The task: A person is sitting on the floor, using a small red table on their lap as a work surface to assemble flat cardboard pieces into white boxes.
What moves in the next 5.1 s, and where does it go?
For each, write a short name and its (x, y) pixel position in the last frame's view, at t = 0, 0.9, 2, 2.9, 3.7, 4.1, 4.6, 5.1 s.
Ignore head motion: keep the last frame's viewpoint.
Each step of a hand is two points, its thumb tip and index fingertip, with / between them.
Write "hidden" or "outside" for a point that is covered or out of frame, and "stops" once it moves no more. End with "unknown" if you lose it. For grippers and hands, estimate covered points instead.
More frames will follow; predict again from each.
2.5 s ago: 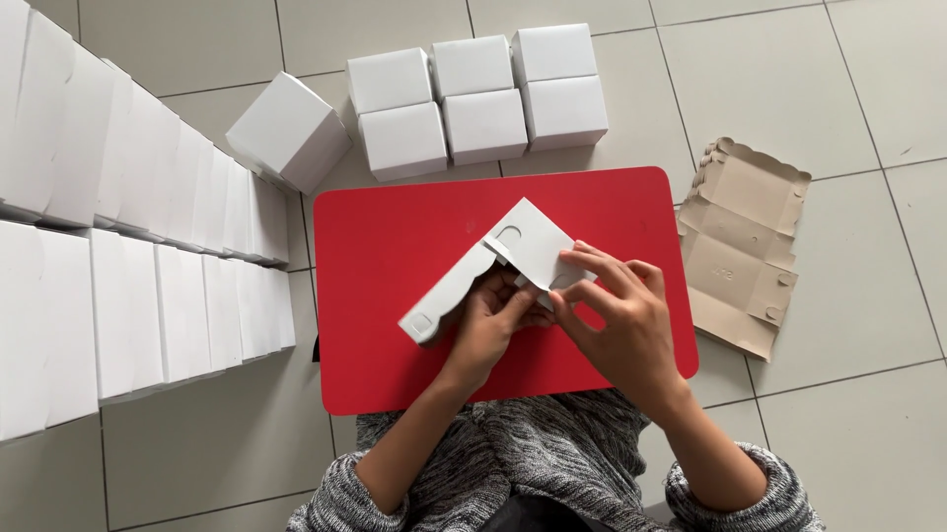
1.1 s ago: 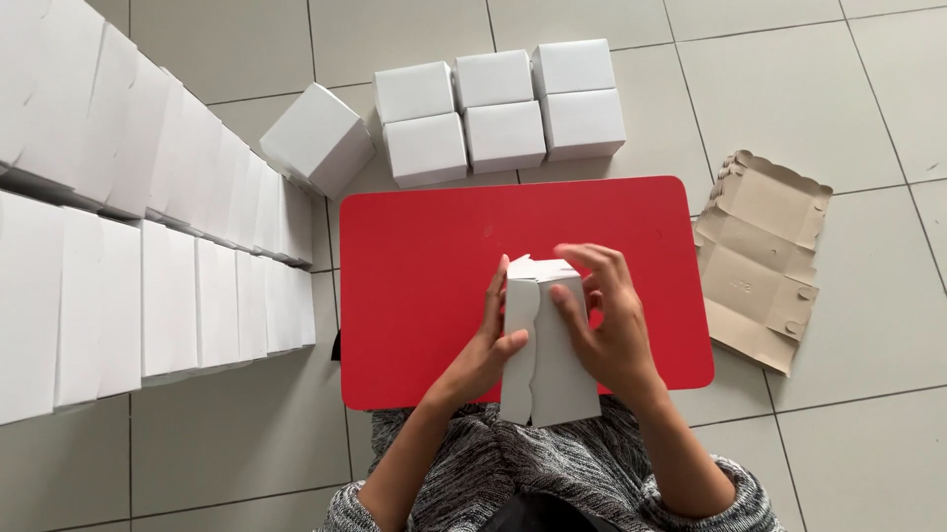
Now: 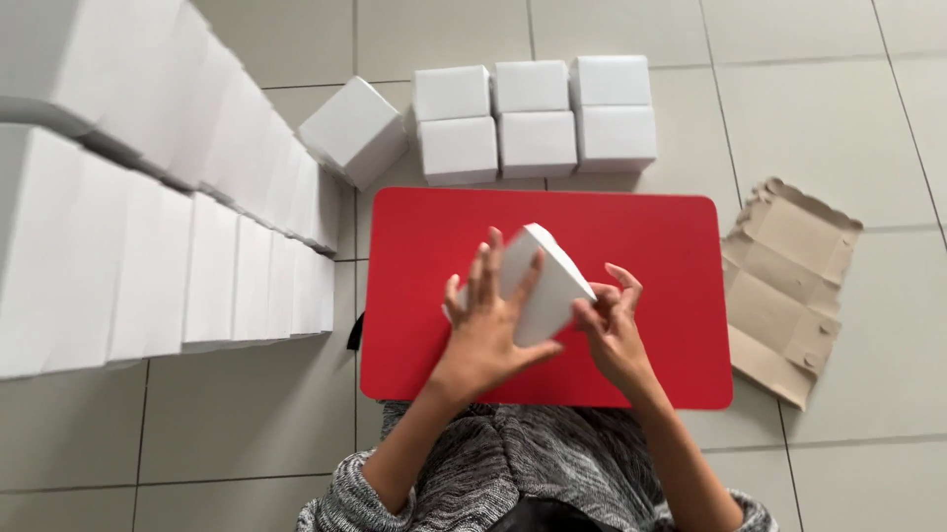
white cardboard box: (525, 288) (386, 209) (60, 116) (1, 198) hidden hidden hidden hidden
brown and white foldable box blank: (784, 288) (784, 288) (784, 288) (784, 288) (840, 278) (818, 268) (830, 258) outside
left hand: (561, 349)/(536, 251) (386, 422)/(60, 409) outside (576, 339)/(601, 308) (740, 285)/(747, 272) (735, 326)/(736, 312) (744, 303)/(748, 302) outside
right hand: (579, 306)/(598, 275) (449, 207)/(430, 167) outside (672, 253)/(717, 217) (718, 363)/(731, 326) (727, 361)/(735, 339) (773, 323)/(764, 317) outside

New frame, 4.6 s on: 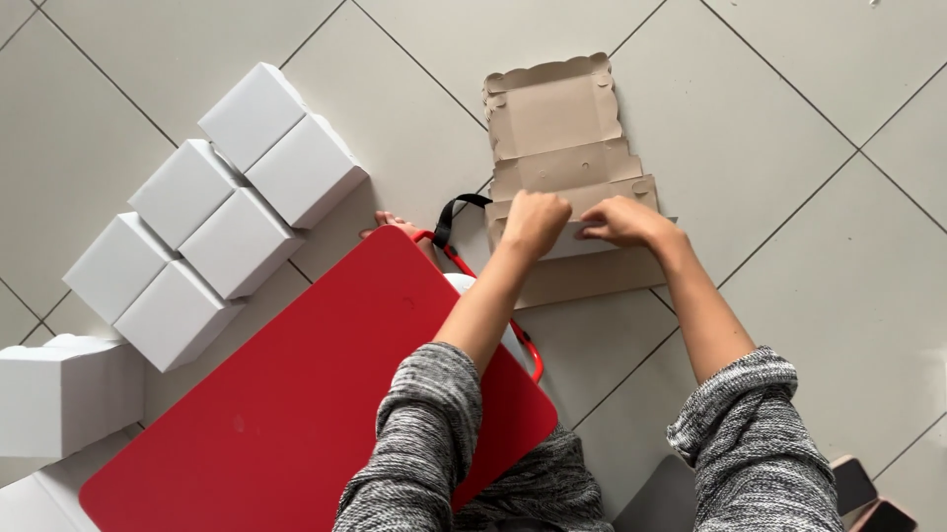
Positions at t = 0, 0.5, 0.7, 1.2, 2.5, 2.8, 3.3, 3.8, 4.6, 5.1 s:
brown and white foldable box blank: (565, 163) (554, 126) hidden outside outside outside outside outside outside outside
left hand: (556, 226)/(557, 223) (524, 55)/(532, 73) (315, 303)/(354, 308) outside/(320, 511) outside outside (311, 448)/(228, 442) (294, 428)/(202, 430) (244, 449)/(186, 428) (298, 414)/(246, 389)
right hand: (584, 239)/(576, 233) (718, 63)/(702, 56) (625, 249)/(601, 239) (422, 459)/(409, 446) (463, 509)/(415, 498) (444, 475)/(428, 475) (365, 422)/(324, 405) (355, 442)/(312, 417) (279, 379)/(261, 353) (294, 399)/(273, 370)

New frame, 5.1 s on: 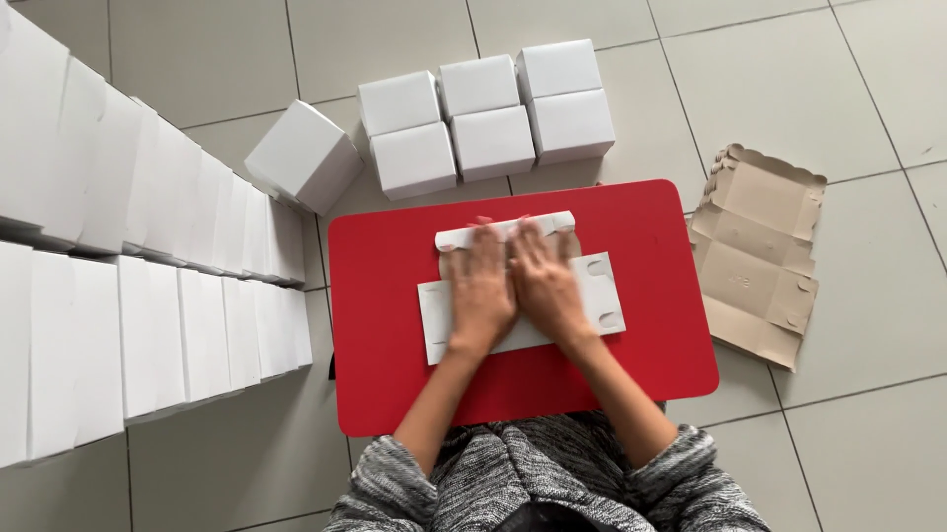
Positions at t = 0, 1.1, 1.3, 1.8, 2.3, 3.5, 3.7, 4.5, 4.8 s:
brown and white foldable box blank: (515, 288) (517, 288) (527, 282) (558, 285) (526, 313) (484, 304) (479, 308) (540, 292) (520, 297)
left hand: (509, 270)/(488, 228) (480, 263)/(454, 225) (482, 235)/(487, 219) (523, 261)/(502, 266) (587, 334)/(574, 319) (539, 348)/(543, 326) (554, 356)/(553, 325) (517, 364)/(550, 330) (542, 327)/(529, 342)
right hand: (520, 256)/(517, 227) (559, 249)/(554, 218) (595, 231)/(602, 195) (636, 248)/(631, 235) (602, 322)/(602, 324) (549, 344)/(553, 347) (547, 342)/(556, 345) (634, 237)/(608, 241) (577, 319)/(562, 293)

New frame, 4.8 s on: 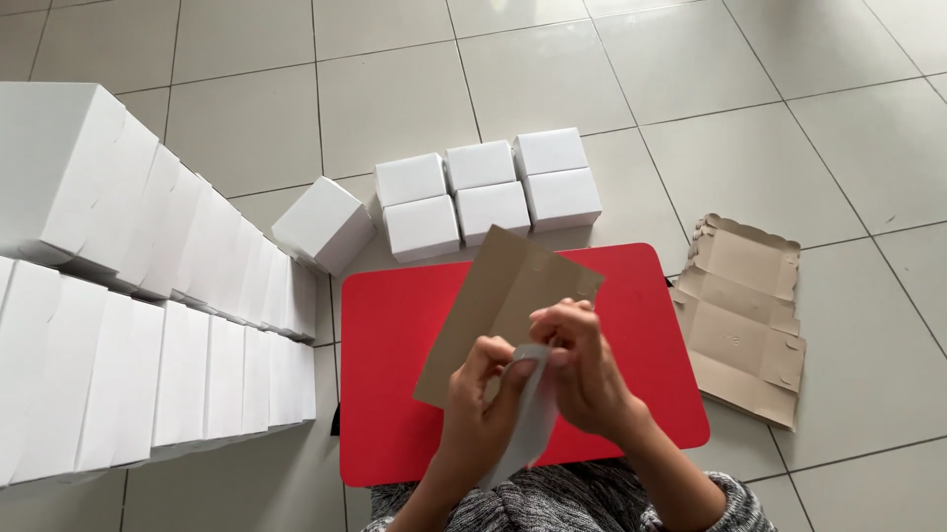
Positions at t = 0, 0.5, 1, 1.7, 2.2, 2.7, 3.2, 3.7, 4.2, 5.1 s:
brown and white foldable box blank: (506, 332) (521, 339) (515, 341) (506, 321) (513, 325) (493, 311) (494, 310) (479, 307) (456, 332) (469, 310)
left hand: (526, 360)/(515, 375) (507, 372)/(503, 360) (535, 398)/(514, 372) (548, 406)/(534, 363) (544, 411)/(539, 402) (527, 439)/(499, 362) (513, 378)/(523, 347) (505, 372)/(512, 346) (510, 382)/(500, 390) (513, 363)/(523, 368)
right hand: (554, 350)/(542, 328) (534, 379)/(536, 380) (547, 371)/(548, 372) (547, 362)/(537, 359) (541, 393)/(534, 393) (521, 408)/(514, 386) (611, 261)/(621, 284) (566, 302)/(578, 321) (505, 395)/(511, 392) (543, 360)/(546, 368)

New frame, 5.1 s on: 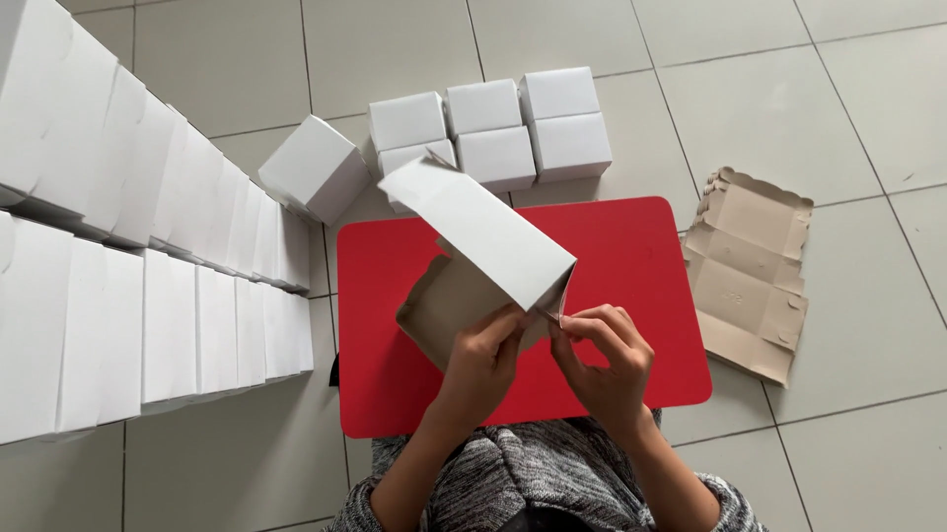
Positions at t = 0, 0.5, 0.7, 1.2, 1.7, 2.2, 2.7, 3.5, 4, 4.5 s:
brown and white foldable box blank: (476, 266) (483, 271) (480, 268) (509, 284) (484, 293) (499, 307) (507, 302) (510, 296) (519, 303) (479, 267)
left hand: (521, 322)/(532, 328) (543, 318)/(548, 309) (559, 324)/(553, 305) (574, 359)/(552, 287) (541, 344)/(538, 335) (534, 323)/(524, 305) (550, 309)/(545, 323) (534, 322)/(528, 308) (506, 338)/(512, 313) (536, 330)/(519, 299)
right hand: (553, 319)/(558, 328) (552, 303)/(554, 315) (552, 307)/(553, 303) (544, 319)/(623, 254) (536, 350)/(579, 274) (551, 331)/(556, 324) (548, 322)/(556, 324) (552, 319)/(559, 325) (551, 343)/(550, 331) (569, 329)/(594, 264)

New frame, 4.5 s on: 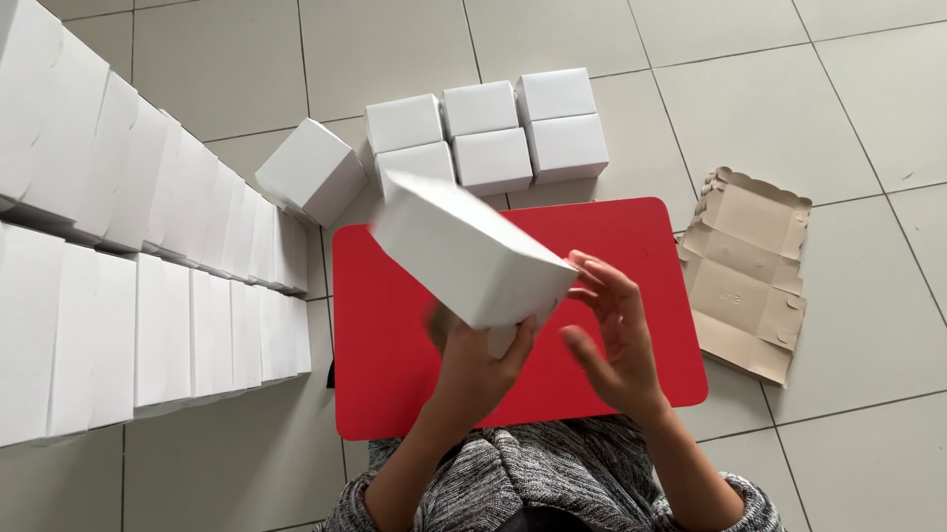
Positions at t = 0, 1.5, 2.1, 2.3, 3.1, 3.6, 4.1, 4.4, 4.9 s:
brown and white foldable box blank: (473, 266) (535, 308) (529, 293) (523, 304) (526, 307) (529, 304) (535, 301) (529, 302) (528, 289)
left hand: (531, 329)/(514, 298) (576, 303)/(568, 295) (530, 264)/(531, 280) (542, 286)/(555, 302) (540, 301)/(559, 314) (554, 311)/(553, 314) (584, 340)/(590, 336) (563, 328)/(575, 327) (567, 303)/(573, 305)
right hand: (563, 327)/(588, 263) (595, 330)/(596, 262) (595, 300)/(587, 246) (573, 296)/(565, 257) (562, 292)/(562, 289) (552, 302)/(538, 289) (551, 301)/(550, 262) (547, 317)/(550, 270) (581, 302)/(589, 306)

